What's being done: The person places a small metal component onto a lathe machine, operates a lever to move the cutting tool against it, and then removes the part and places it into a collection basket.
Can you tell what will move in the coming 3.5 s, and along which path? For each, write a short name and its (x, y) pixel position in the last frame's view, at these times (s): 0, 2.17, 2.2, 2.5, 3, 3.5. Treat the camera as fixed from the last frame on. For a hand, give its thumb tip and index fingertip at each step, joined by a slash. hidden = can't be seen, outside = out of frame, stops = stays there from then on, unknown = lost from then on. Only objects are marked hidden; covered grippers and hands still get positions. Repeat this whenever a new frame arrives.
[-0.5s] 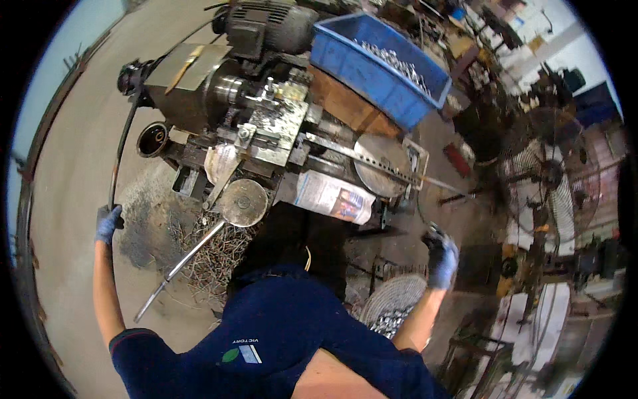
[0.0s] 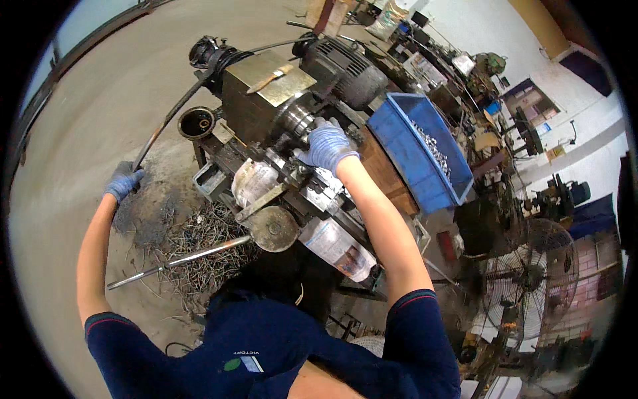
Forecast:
long curved metal clamping lever: (171, 113) (136, 132) stops
chrome cross-slide lever with round hub: (182, 261) (182, 261) (182, 261) (184, 245) stops
straight steel carriage feed lever: (439, 271) (438, 277) (436, 279) (419, 311) (403, 324) (438, 275)
lathe tool carriage: (321, 188) (302, 166) (302, 167) (310, 163) stops
left hand: (141, 171)/(138, 174) (195, 226)/(198, 215) (200, 235)/(204, 223) (207, 248)/(201, 244) (205, 245)/(204, 238) (208, 252)/(200, 245)
right hand: (299, 155)/(313, 137) (423, 276)/(434, 272) (423, 278)/(433, 276) (408, 296)/(414, 301) (392, 305)/(399, 311) (430, 270)/(440, 269)

